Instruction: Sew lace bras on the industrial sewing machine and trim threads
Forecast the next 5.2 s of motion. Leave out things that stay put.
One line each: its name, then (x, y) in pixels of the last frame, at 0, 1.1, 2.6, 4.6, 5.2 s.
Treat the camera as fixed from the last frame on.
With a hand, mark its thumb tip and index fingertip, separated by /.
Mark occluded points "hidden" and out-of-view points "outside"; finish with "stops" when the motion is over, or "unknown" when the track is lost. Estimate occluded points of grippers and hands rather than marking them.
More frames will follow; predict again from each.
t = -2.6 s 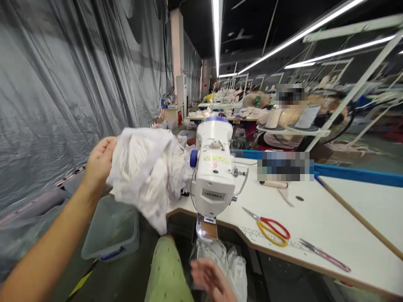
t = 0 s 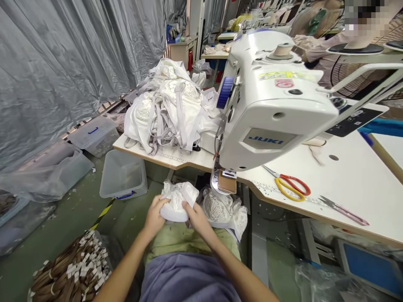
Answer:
white lace bra: (178, 201) (169, 208) (174, 208) (152, 180) (151, 191)
white lace bra: (178, 206) (173, 216) (176, 211) (183, 194) (183, 194)
left hand: (165, 209)/(170, 201) (149, 191)/(148, 181) (164, 219)/(167, 218) (134, 164)/(137, 168) (140, 172)/(140, 180)

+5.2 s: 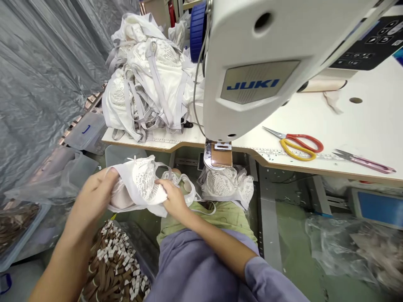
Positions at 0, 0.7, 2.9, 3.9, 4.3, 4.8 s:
white lace bra: (140, 183) (224, 186) (201, 193) (208, 174) (218, 177) (227, 179)
left hand: (117, 167)/(124, 174) (115, 195)/(114, 196) (157, 181)/(154, 179) unknown
right hand: (160, 197)/(156, 182) (261, 186)/(275, 196) (236, 222)/(238, 208) (268, 203)/(258, 211) (253, 188)/(238, 191) (245, 186)/(232, 186)

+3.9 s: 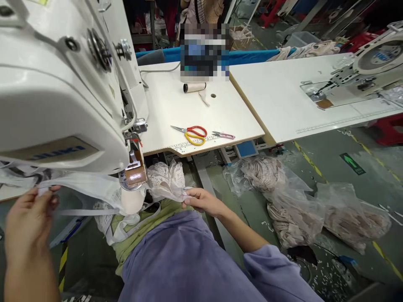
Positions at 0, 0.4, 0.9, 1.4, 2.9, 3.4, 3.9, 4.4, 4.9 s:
white lace bra: (135, 198) (143, 198) (148, 198) (142, 202) (157, 217) (149, 209) (152, 205) (145, 213) (153, 203)
right hand: (183, 200)/(182, 207) (166, 199)/(160, 203) (159, 202)/(153, 203) (157, 203)/(158, 206) (182, 205)/(179, 204) (187, 198)/(185, 200) (191, 193)/(189, 197) (193, 211)/(189, 205) (183, 192)/(178, 183)

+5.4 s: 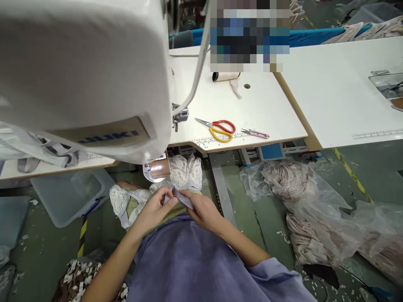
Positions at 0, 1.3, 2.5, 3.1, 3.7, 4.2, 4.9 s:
white lace bra: (167, 195) (162, 202) (157, 200) (153, 201) (154, 201) (155, 199) (158, 201)
red and yellow scissors: (217, 128) (217, 128) (219, 134) (197, 213) (197, 214) (197, 215) (212, 203)
left hand: (176, 198)/(175, 193) (171, 205)/(173, 203) (163, 204)/(164, 199) (162, 206)/(165, 202) stops
right hand: (188, 206)/(178, 192) (173, 207)/(168, 195) (220, 136)/(223, 131) (207, 220)/(198, 207) (208, 219)/(199, 207) (210, 222)/(199, 212) (218, 203)/(213, 194)

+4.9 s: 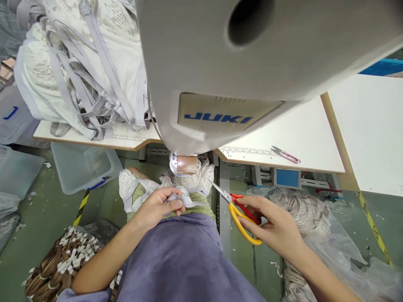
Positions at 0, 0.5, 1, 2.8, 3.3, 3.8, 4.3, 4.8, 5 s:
white lace bra: (178, 194) (180, 192) (217, 196) (155, 185) (154, 195) (156, 193) (161, 200) (162, 203) (163, 204)
red and yellow scissors: (238, 211) (258, 138) stops
left hand: (183, 202)/(182, 198) (196, 201)/(196, 200) (177, 200)/(180, 184) (96, 198)/(98, 199) unknown
right hand: (239, 213)/(235, 203) (228, 179)/(233, 154) (276, 200)/(290, 217) (205, 170)/(202, 172) (229, 188)/(231, 184) (212, 183)/(216, 179) (140, 195)/(147, 199) (163, 191)/(167, 203) (163, 193)/(166, 205)

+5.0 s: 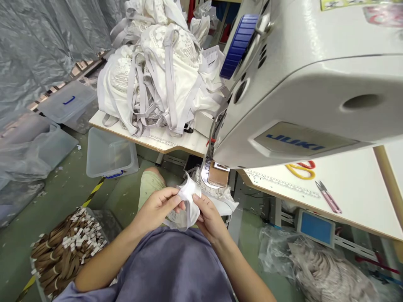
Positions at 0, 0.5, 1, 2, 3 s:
white lace bra: (191, 204) (189, 194) (196, 197) (214, 200) (211, 198)
red and yellow scissors: (299, 169) (299, 169) (299, 169) hidden (240, 227)
left hand: (183, 196)/(183, 207) (183, 199)/(183, 210) (188, 202)/(189, 211) (201, 195)/(199, 198) (201, 202)/(203, 202)
right hand: (193, 194)/(191, 206) (199, 204)/(199, 195) (194, 204)/(189, 195) unknown

